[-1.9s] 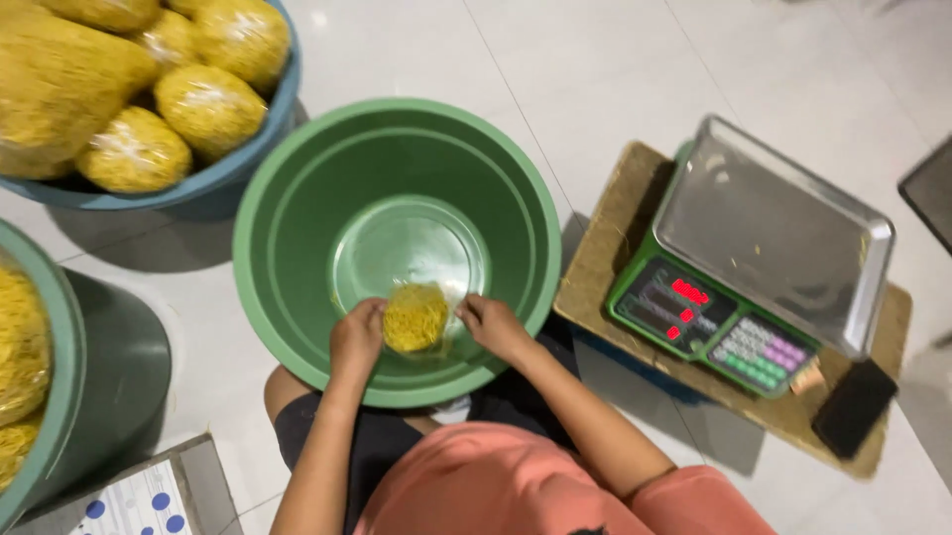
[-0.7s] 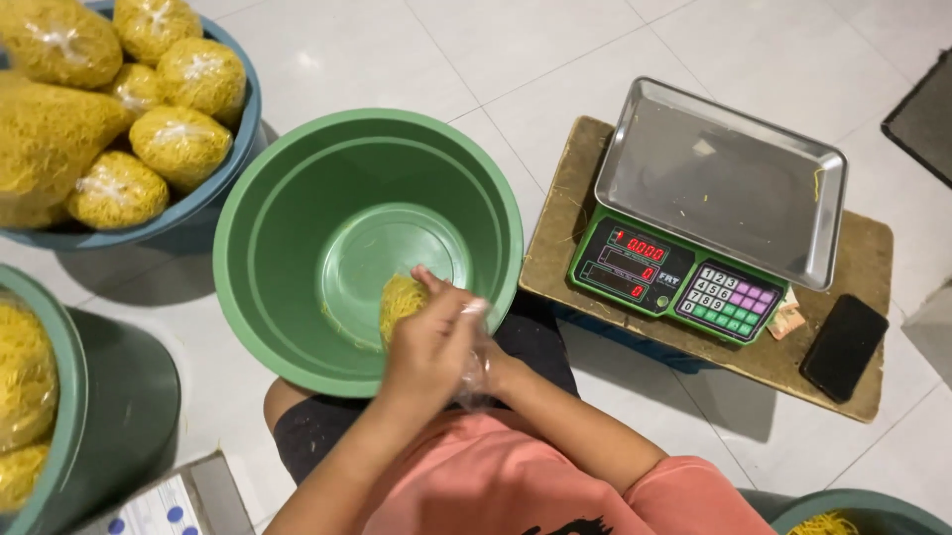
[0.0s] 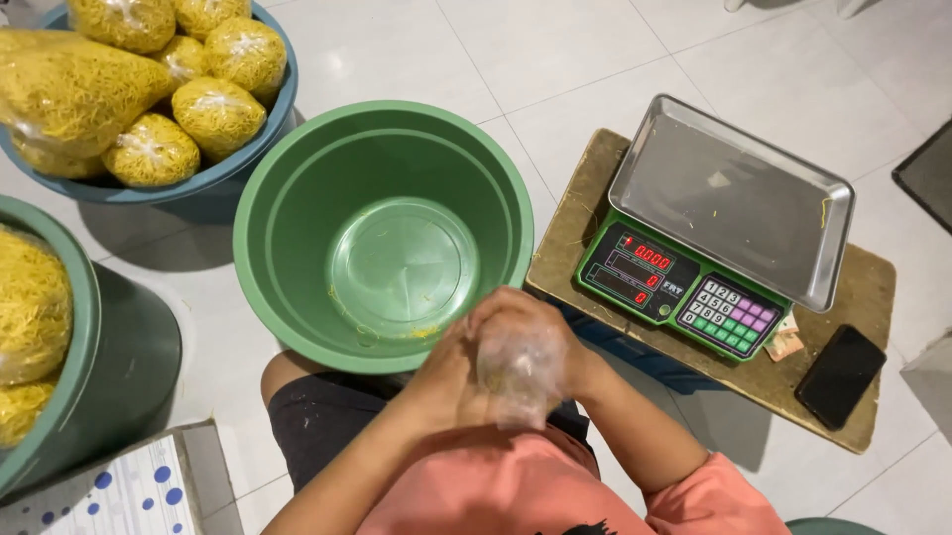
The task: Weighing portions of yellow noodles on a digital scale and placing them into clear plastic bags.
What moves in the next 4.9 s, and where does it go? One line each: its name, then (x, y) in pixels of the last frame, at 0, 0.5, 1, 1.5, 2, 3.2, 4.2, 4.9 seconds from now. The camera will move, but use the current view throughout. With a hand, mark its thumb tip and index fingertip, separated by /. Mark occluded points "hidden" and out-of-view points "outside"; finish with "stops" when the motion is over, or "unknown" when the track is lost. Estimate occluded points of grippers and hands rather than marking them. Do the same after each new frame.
small clear bag of yellow noodles: (518, 379) (561, 434) (543, 424) (531, 401) (535, 395) (546, 404) (499, 412) (501, 419)
left hand: (531, 408)/(533, 335) (508, 353)/(508, 331) (568, 361)/(565, 344) (554, 296)/(551, 304) (481, 235)/(486, 220) (513, 358)/(509, 380) (420, 349)/(454, 322) (430, 365)/(462, 344)
right hand: (494, 369)/(471, 346) (523, 418)/(489, 386) (536, 401)/(503, 353) (523, 355)/(531, 370) (529, 335)/(543, 363) (524, 376)/(507, 357) (503, 391)/(501, 371) (494, 394)/(501, 357)

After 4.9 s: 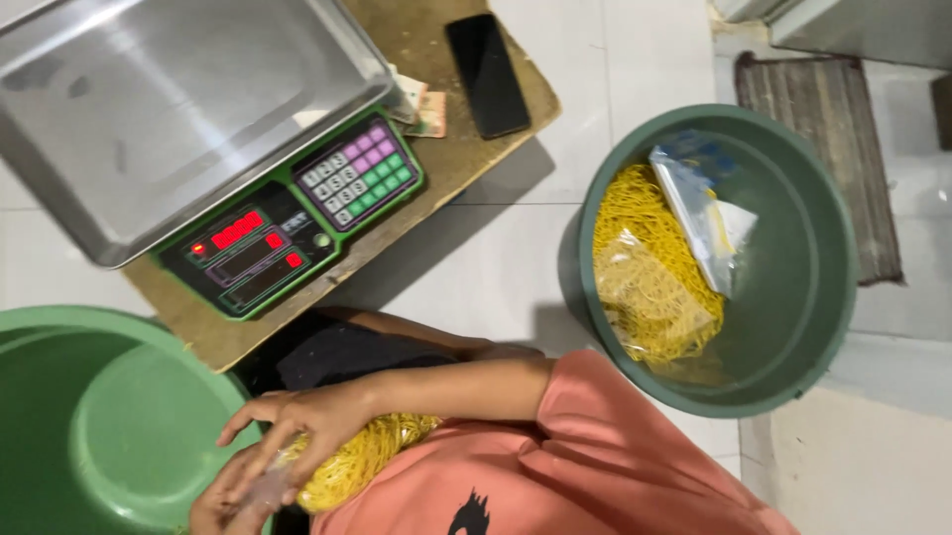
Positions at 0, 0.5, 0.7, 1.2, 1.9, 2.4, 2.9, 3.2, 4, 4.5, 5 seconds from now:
small clear bag of yellow noodles: (354, 458) (363, 456) (366, 449) (375, 434) (376, 426) (364, 413) (369, 404) (365, 404) (335, 397) (359, 396) (362, 395)
left hand: (270, 503)/(271, 450) (284, 487)/(287, 478) (277, 478)/(283, 464) (292, 469)/(304, 461) (300, 466)/(294, 463) (287, 462)/(279, 448) (304, 456)/(294, 441) (300, 447)/(285, 432) (283, 439)/(244, 436) (279, 442)/(243, 435) (296, 443)/(275, 434)
right hand: (295, 499)/(249, 487) (303, 474)/(281, 479) (321, 464)/(307, 471) (327, 464)/(322, 473) (282, 440)/(282, 454) (300, 418)/(284, 413) (278, 422)/(281, 419) (299, 441)/(264, 429) (282, 420)/(262, 433) (297, 427)/(294, 425) (290, 429)/(292, 425)

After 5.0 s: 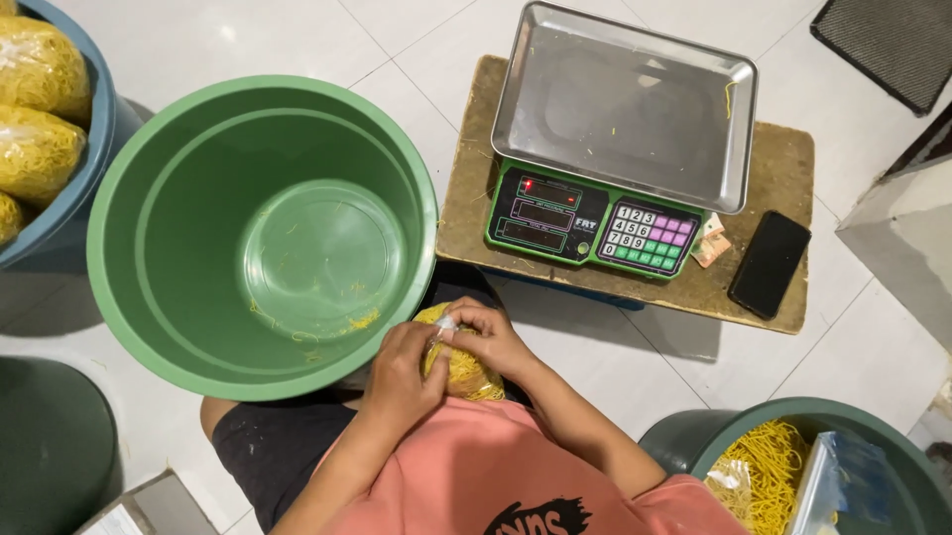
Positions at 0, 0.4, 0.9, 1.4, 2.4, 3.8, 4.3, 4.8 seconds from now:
small clear bag of yellow noodles: (461, 361) (453, 358) (438, 358) (435, 351) outside outside stops
light green plastic basin: (262, 239) (262, 239) (262, 239) (262, 239) (262, 239) hidden hidden (287, 131)
left hand: (446, 352)/(440, 333) (443, 341)/(426, 345) (401, 330)/(395, 340) (376, 308)/(386, 306) (315, 300)/(316, 289) unknown
right hand: (444, 339)/(445, 338) (434, 367)/(425, 317) (429, 354)/(428, 348) (445, 347)/(441, 337) outside (732, 263)/(769, 254) (528, 367)/(531, 347) (519, 369)/(514, 374)

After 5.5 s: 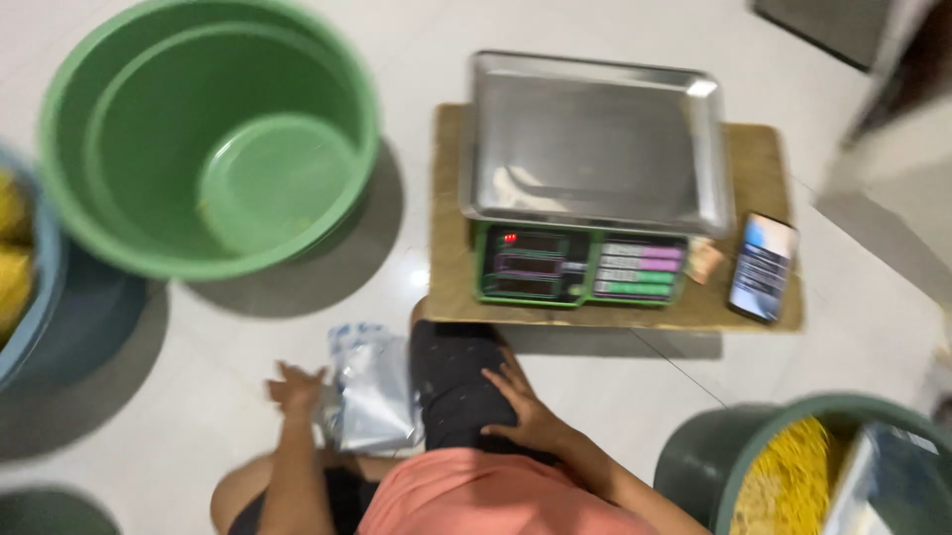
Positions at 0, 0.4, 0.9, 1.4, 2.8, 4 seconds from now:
light green plastic basin: (211, 141) (211, 141) (211, 141) (211, 141) (214, 127) (167, 58)
pack of clear plastic bags with blue print: (372, 389) (380, 376) (383, 372) (389, 374) (342, 275) (283, 376)
left hand: (327, 366)/(276, 360) (374, 395)/(337, 395) (383, 400)/(343, 403) (383, 404)/(362, 411) (306, 278)/(310, 280) (255, 409)/(246, 401)
right hand: (482, 432)/(484, 371) (483, 417)/(482, 360) (478, 408)/(479, 354) (476, 407)/(477, 352) (475, 405)/(476, 351) (628, 320)/(617, 328)

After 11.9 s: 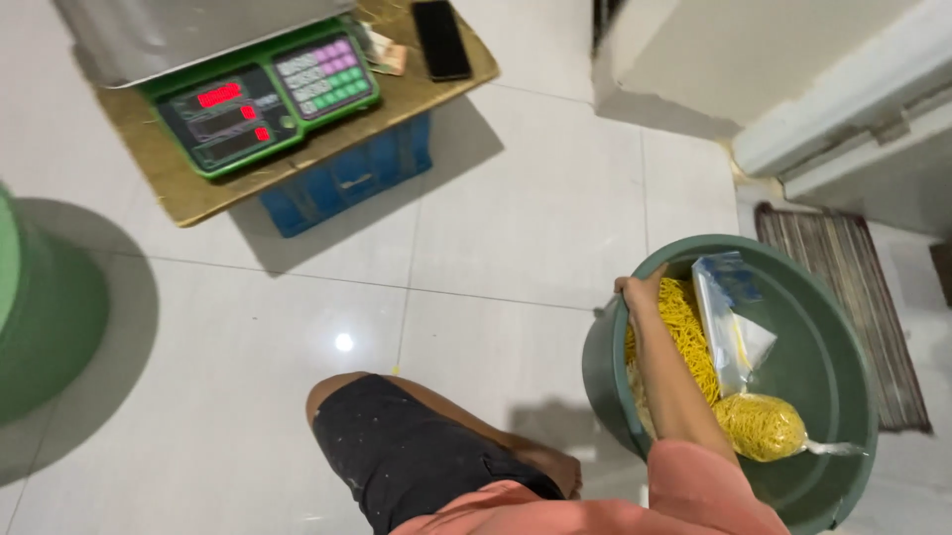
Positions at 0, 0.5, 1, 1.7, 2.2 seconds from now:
pack of clear plastic bags with blue print: hidden hidden hidden (277, 372) (244, 366)
dark green basin of loose noodles: (741, 383) (617, 292) (458, 267) (456, 297) (410, 270)
right hand: (613, 286)/(664, 261) (467, 288)/(497, 231) (403, 405)/(361, 345) (567, 304)/(608, 273) (533, 283)/(550, 252)

